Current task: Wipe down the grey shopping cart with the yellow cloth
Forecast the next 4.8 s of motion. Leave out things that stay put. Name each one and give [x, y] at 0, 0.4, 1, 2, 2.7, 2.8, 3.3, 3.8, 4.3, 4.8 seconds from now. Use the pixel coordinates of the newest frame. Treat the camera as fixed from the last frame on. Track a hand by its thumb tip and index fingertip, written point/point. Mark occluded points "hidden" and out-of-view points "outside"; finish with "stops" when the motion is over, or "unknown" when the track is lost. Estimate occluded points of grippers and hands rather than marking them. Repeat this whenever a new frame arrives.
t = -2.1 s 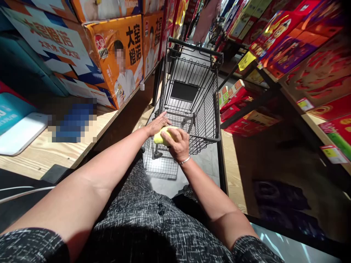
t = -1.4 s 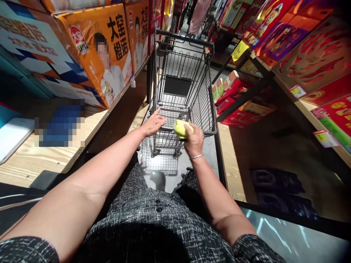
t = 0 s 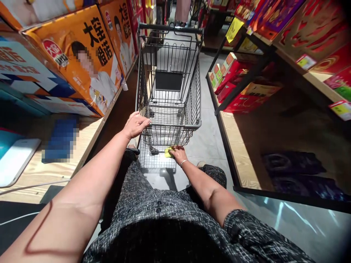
grey wire shopping cart: [168, 89] [167, 90] [168, 88] [176, 90] [186, 97] [187, 95] [188, 96] [186, 95] [188, 100] [199, 106]
yellow cloth: [168, 152] [181, 123] [172, 124] [184, 122] [171, 137] [165, 142] [168, 139] [199, 107] [185, 118] [159, 143]
left hand: [149, 120]/[152, 125] [143, 114]/[144, 123] [160, 119]/[164, 122] [164, 122]/[163, 126] [160, 114]/[158, 122] [160, 114]/[159, 121] [166, 119]/[169, 122] [172, 121]/[174, 132] [162, 116]/[163, 132] [159, 121]/[161, 113]
right hand: [172, 151]/[168, 151] [184, 130]/[179, 122] [179, 124]/[172, 122] [193, 122]/[185, 120] [173, 142]/[168, 138] [170, 147]/[164, 144] [173, 143]/[166, 139] [208, 110]/[201, 104] [195, 122]/[186, 117] [165, 144]/[157, 143]

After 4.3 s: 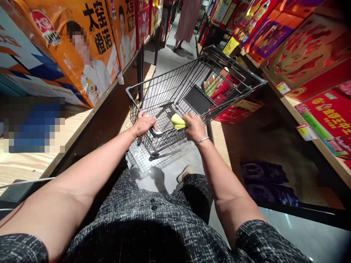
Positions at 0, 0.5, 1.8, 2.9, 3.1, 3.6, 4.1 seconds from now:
grey wire shopping cart: [184, 104] [193, 111] [200, 116] [197, 114] [196, 114] [194, 112] [192, 111]
yellow cloth: [178, 121] [150, 143] [175, 138] [158, 129] [194, 128] [162, 126] [154, 140]
left hand: [157, 116]/[156, 132] [152, 121]/[156, 113] [163, 148]/[161, 151] [145, 113]/[153, 119] [144, 112]/[154, 120] [153, 116]/[154, 121] [148, 113]/[152, 119]
right hand: [188, 126]/[180, 120] [156, 145]/[148, 142] [171, 143]/[176, 137] [162, 133]/[155, 129] [199, 131]/[194, 125] [167, 134]/[159, 127] [159, 144]/[152, 141]

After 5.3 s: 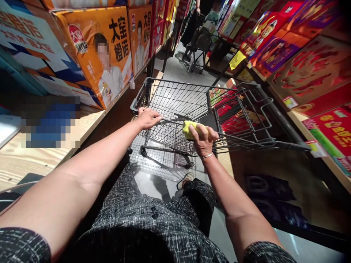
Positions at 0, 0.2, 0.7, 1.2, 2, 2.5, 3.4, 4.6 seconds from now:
yellow cloth: [190, 129] [185, 134] [175, 127] [238, 135] [175, 130] [182, 139] [190, 143] hidden
left hand: [162, 118]/[162, 120] [171, 123]/[173, 119] [169, 122]/[171, 123] [174, 126]/[172, 124] [173, 113]/[174, 116] [169, 111]/[169, 113] [176, 123]/[185, 118] [184, 133]/[194, 122]
right hand: [195, 136]/[188, 128] [189, 141]/[183, 134] [181, 134]/[173, 126] [241, 143]/[235, 132] [179, 138]/[173, 131] [186, 146]/[179, 139] [195, 151]/[187, 143] unknown

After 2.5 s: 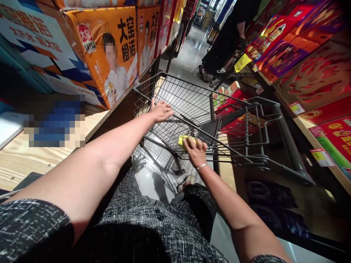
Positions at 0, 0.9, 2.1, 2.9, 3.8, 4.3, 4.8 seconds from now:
yellow cloth: [185, 141] [194, 145] hidden [237, 154] [207, 155] [235, 159] [278, 166]
left hand: [174, 112]/[174, 115] [181, 125]/[190, 120] [188, 136]/[199, 125] [192, 139]/[205, 130] [194, 140]/[205, 131] [194, 140]/[207, 132] [189, 136]/[203, 123]
right hand: [189, 149]/[183, 141] [198, 154]/[190, 145] unknown

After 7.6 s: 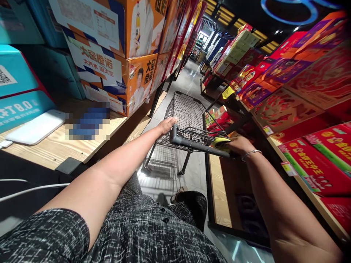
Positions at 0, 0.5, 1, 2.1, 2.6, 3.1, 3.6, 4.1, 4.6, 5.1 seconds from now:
grey wire shopping cart: [188, 126] [191, 127] [193, 128] [188, 129] [189, 125] [194, 129] [199, 131] [197, 134] [197, 141] [199, 149]
yellow cloth: [203, 144] [191, 147] [245, 156] [225, 149] [202, 136] [206, 142] [191, 142] [194, 136] [180, 131] [171, 126]
left hand: [178, 118]/[176, 125] [175, 114]/[173, 122] [181, 119]/[179, 115] [174, 110]/[169, 109] [192, 129]/[191, 137] [187, 134]/[179, 135] [178, 126]/[177, 126] [171, 123]/[167, 119] [158, 114]/[158, 103] [158, 118]/[155, 105]

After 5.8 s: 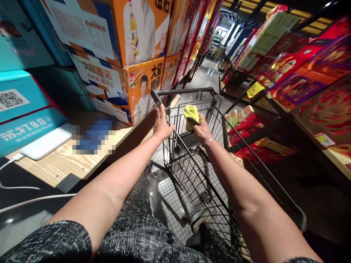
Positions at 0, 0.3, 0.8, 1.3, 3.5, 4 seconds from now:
grey wire shopping cart: [211, 168] [204, 158] [202, 153] [201, 149] [200, 148] [203, 156]
yellow cloth: [191, 115] [181, 129] [186, 131] [189, 146] hidden [183, 121]
left hand: [172, 125]/[161, 104] [173, 118]/[164, 97] [175, 113]/[165, 94] [177, 118]/[168, 99] [182, 128]/[181, 119] [183, 129]/[177, 116]
right hand: [190, 126]/[191, 114] [188, 135]/[182, 127] [193, 133]/[188, 128] [194, 149]/[190, 145] unknown

